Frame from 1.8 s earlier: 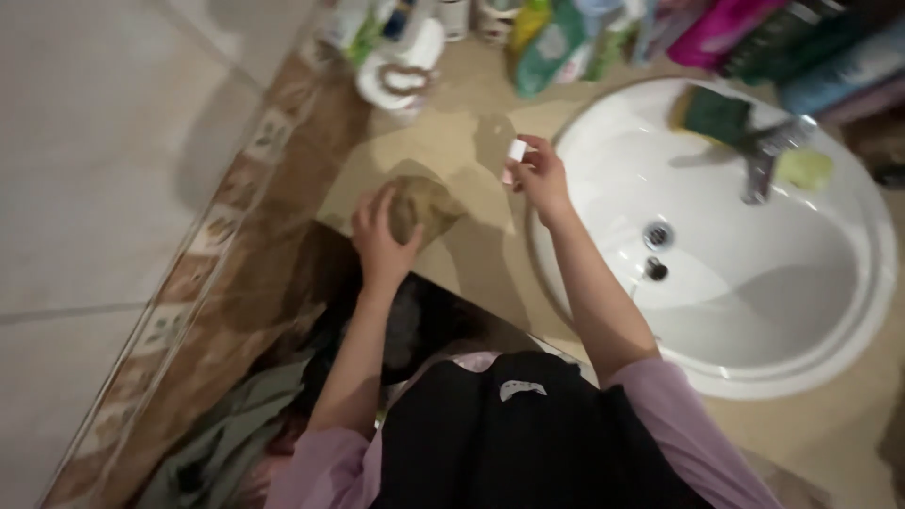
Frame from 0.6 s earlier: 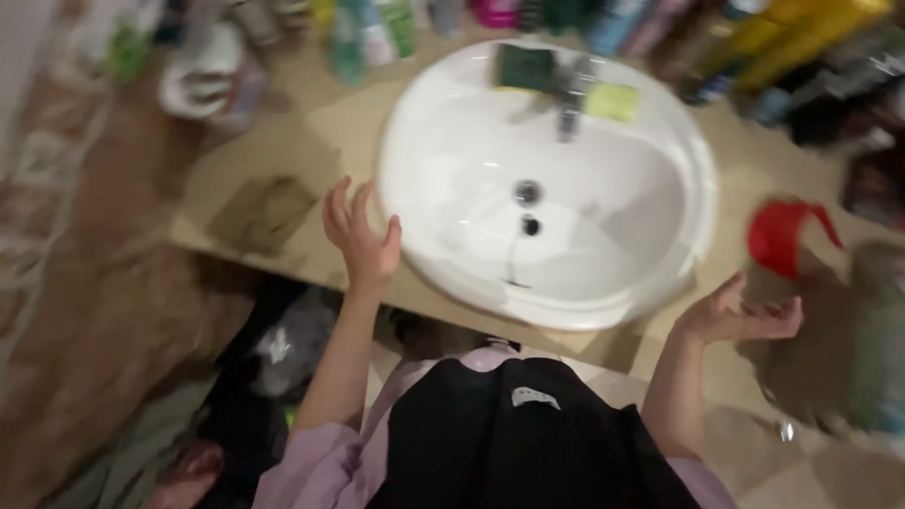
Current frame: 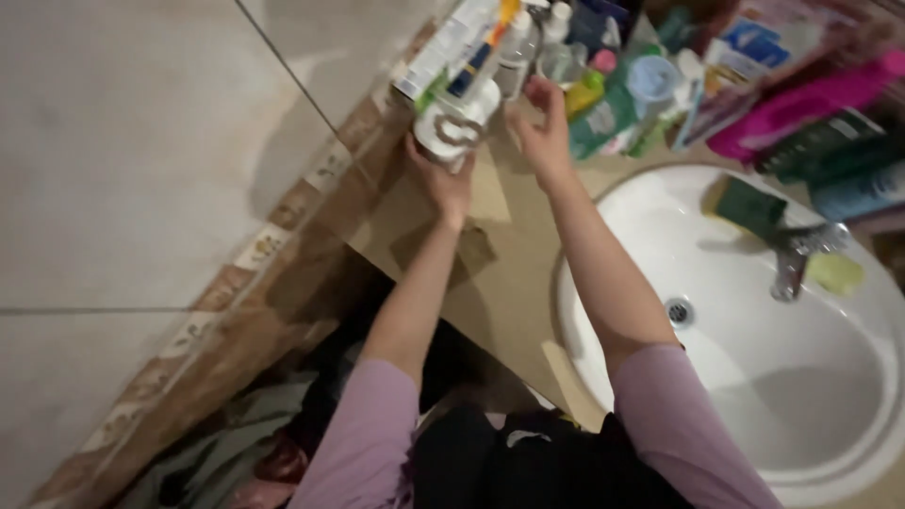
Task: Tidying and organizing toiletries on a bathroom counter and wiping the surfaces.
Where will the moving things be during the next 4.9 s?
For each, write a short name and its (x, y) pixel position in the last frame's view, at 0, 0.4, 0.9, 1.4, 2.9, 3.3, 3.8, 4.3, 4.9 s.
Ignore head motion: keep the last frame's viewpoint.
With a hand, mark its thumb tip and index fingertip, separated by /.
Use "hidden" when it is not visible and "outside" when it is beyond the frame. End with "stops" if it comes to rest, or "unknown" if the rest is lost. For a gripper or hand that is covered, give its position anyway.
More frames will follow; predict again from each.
green and white toothpaste box: (445, 51) (445, 51) (445, 51) (445, 51) (462, 70) (462, 70) (462, 70) (463, 79) (628, 178)
brown scrunchie: (455, 131) (455, 131) hidden hidden hidden hidden (536, 145) hidden hidden
left hand: (476, 152)/(410, 130) (473, 130)/(393, 112) (467, 130)/(399, 105) (462, 119)/(406, 100) (454, 121)/(413, 106) (461, 155)/(413, 142) (456, 148)/(408, 131) (449, 127)/(418, 102) (486, 147)/(420, 131)
right hand: (512, 108)/(534, 77) (507, 39)/(496, 44) (503, 57)/(495, 55) (491, 98)/(501, 57) (491, 103)/(505, 62) (517, 112)/(516, 92) (545, 125)/(533, 110) (474, 73)/(450, 53) (602, 196)/(627, 161)

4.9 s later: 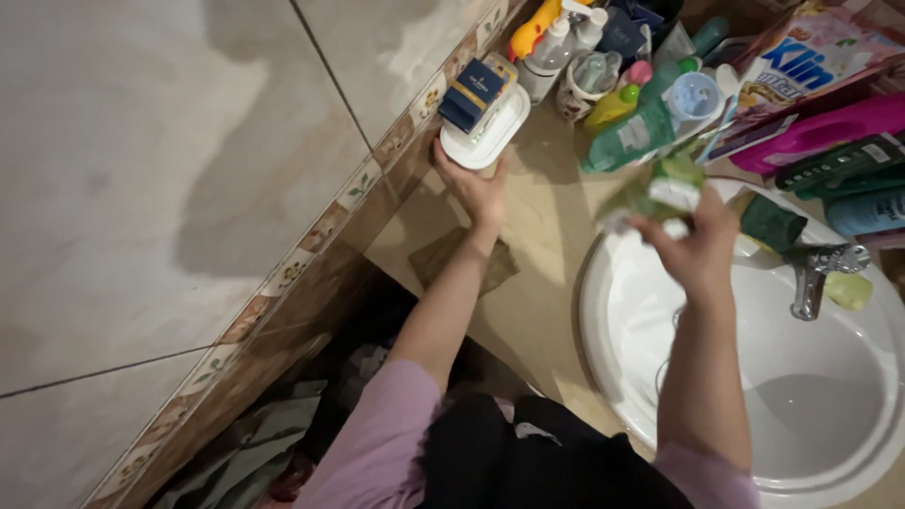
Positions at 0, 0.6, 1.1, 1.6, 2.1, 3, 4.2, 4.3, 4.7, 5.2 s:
brown cleaning cloth: (464, 263) (464, 263) (464, 263) (464, 263) (464, 263) (464, 263) (471, 244) (468, 244) (498, 270) (509, 270)
white tub with small boxes on its lid: (484, 122) (484, 120) (533, 136) (755, 269) outside outside hidden hidden hidden hidden
green and white toothpaste box: (656, 198) (740, 335) (772, 368) outside outside outside stops
brown scrunchie: hidden (736, 373) (771, 405) hidden hidden hidden outside stops
left hand: (502, 154)/(435, 135) (500, 147)/(440, 132) (545, 169)/(490, 133) (743, 322)/(725, 248) outside outside (438, 280)/(426, 262) (440, 268)/(429, 248) (447, 248)/(443, 242) (458, 230)/(452, 227)
right hand: (629, 217)/(657, 181) (722, 348)/(747, 336) (761, 380)/(784, 375) outside outside outside (501, 242)/(507, 224) (492, 239)/(499, 224) (554, 256)/(552, 244) (571, 246)/(573, 227)

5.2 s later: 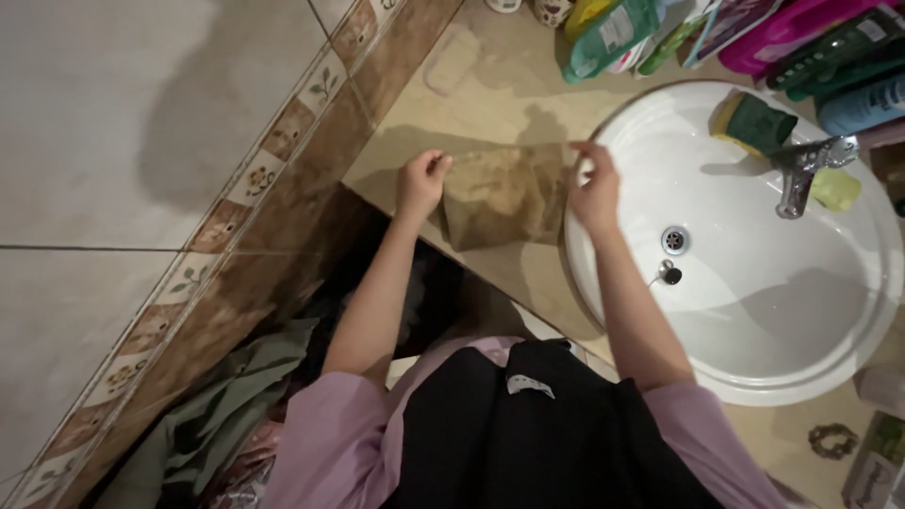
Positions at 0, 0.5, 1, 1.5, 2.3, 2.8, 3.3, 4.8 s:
brown cleaning cloth: (503, 195) (473, 212) (496, 206) (464, 180) (499, 165) stops
green toothpaste tube: (670, 47) (670, 47) (670, 47) (670, 47) (670, 47) (696, 43) (751, 293) (780, 430)
teal refill pouch: (612, 37) (612, 37) (612, 37) (612, 37) (612, 37) (612, 37) (577, 22) outside
left hand: (450, 157)/(442, 155) (441, 176)/(442, 172) (430, 216)/(439, 212) (442, 184)/(425, 150) (479, 180)/(461, 137) (524, 157)/(519, 118) (604, 91)/(615, 50) outside
right hand: (567, 167)/(569, 145) (504, 198)/(506, 183) (576, 165)/(571, 157) (489, 174)/(494, 134) (605, 116)/(636, 93) (676, 51)/(707, 30) (755, 299)/(802, 298) outside

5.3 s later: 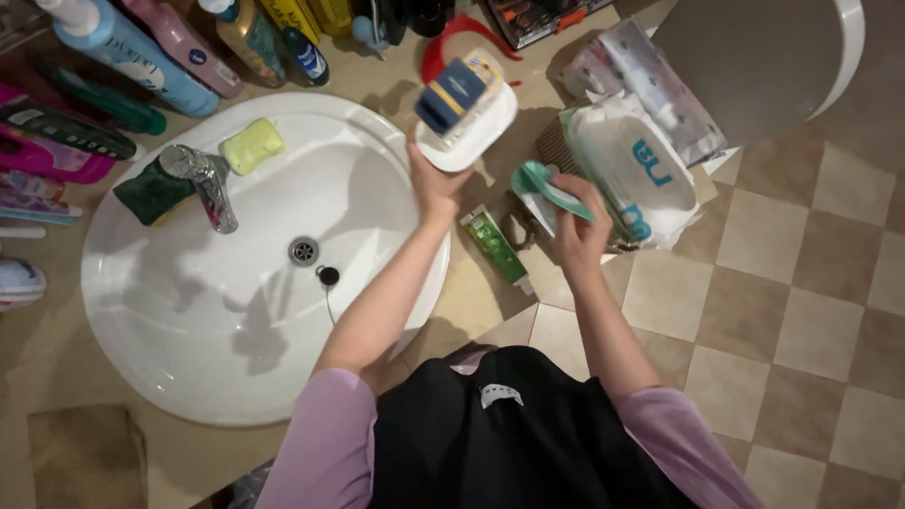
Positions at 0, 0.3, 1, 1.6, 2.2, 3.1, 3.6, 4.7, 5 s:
white tub with small boxes on its lid: (465, 119) (463, 92) (453, 81) (450, 96) stops
teal refill pouch: (552, 191) (520, 122) (538, 101) (536, 71) hidden hidden hidden hidden hidden
bottle with blue funnel top: (20, 283) (20, 283) (20, 283) (20, 283) (20, 283) outside outside (531, 108) (557, 108)
left hand: (476, 160)/(416, 119) (468, 129)/(416, 82) (448, 112)/(419, 32) (409, 76)/(381, 14) (282, 356)/(235, 352) outside outside (320, 379)/(299, 362) (300, 400)/(276, 385)
right hand: (563, 197)/(556, 181) (541, 137)/(536, 119) (536, 133)/(547, 101) (546, 83)/(554, 57) (490, 52)/outside outside outside (515, 119)/(552, 93) (533, 123)/(585, 96)

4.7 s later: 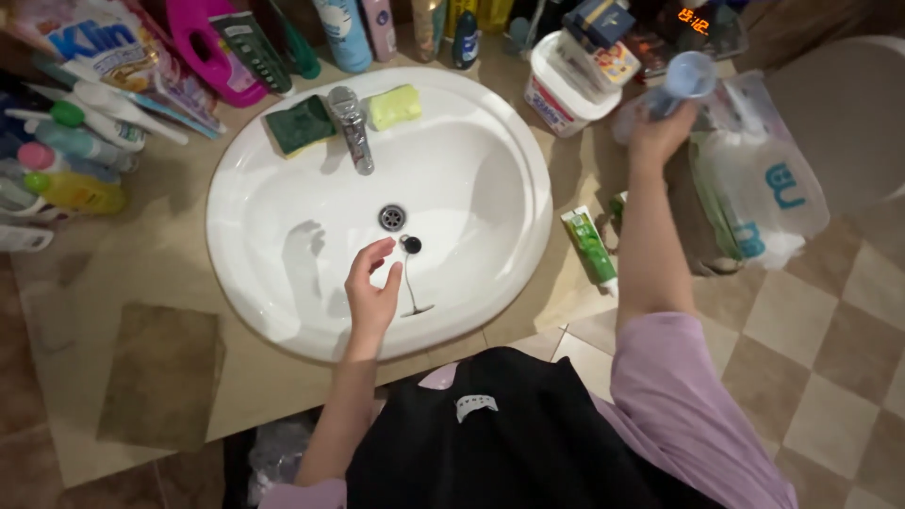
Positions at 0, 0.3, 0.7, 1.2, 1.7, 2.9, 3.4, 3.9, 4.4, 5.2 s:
bottle with blue funnel top: (665, 96) (688, 106) (635, 114) stops
yellow bottle with green cap: (76, 191) (76, 191) (76, 191) (76, 191) (83, 287) (105, 384) (249, 284) (544, 190) (582, 167) (584, 153)
white bottle with pink cap: (51, 160) (51, 160) (51, 160) (51, 160) (51, 160) (57, 199) (307, 254) (584, 177) (629, 154) (611, 138)
pale blue bottle with teal cap: (74, 144) (74, 144) (74, 144) (74, 144) (74, 144) (115, 207) (349, 263) hidden hidden (624, 158)
left hand: (400, 264)/(389, 241) (377, 276)/(363, 254) (269, 323)/(248, 304) (103, 465)/(79, 452) (65, 387)/outside (80, 402)/(62, 399) (237, 310)/(217, 292) (529, 216)/(521, 189) (577, 187)/(577, 155) (414, 250)/(403, 218)
right hand: (643, 104)/(692, 87) (657, 117)/(723, 101) (455, 173)/(504, 149) (45, 251)/outside (9, 326)/outside (2, 224)/outside (276, 264)/(281, 227) (559, 191)/(585, 168) (610, 162)/(636, 141) (505, 212)/(502, 190)

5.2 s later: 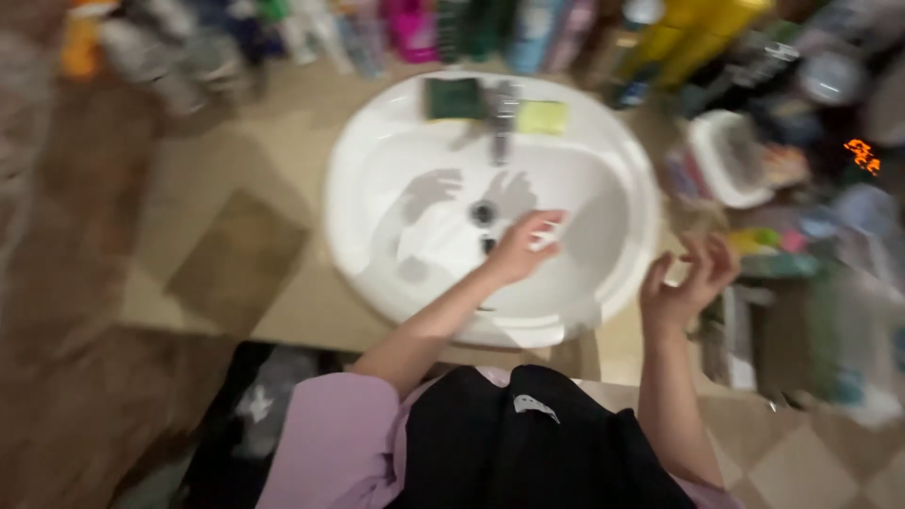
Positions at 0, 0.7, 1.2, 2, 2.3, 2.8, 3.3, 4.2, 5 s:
white patterned cup with small items: hidden (228, 58) (245, 59) (535, 269) (586, 299) (656, 323) (651, 309) (643, 319) (643, 319)
yellow rubber chicken: (85, 35) (85, 35) (85, 35) outside outside outside (702, 250) (761, 339) outside
left hand: (555, 247)/(559, 215) (191, 279)/(172, 261) (163, 213)/(131, 192) (60, 22)/(78, 16) outside (220, 79)/(219, 64) (605, 214)/(610, 212) (770, 267)/(761, 271) (799, 249)/(818, 237)
right hand: (675, 251)/(691, 230) (214, 88)/(243, 44) (196, 81)/(236, 34) (490, 284)/(541, 253) (548, 309)/(609, 293) (625, 318)/(685, 332) (639, 314)/(709, 324) (738, 379)/(791, 379) outside

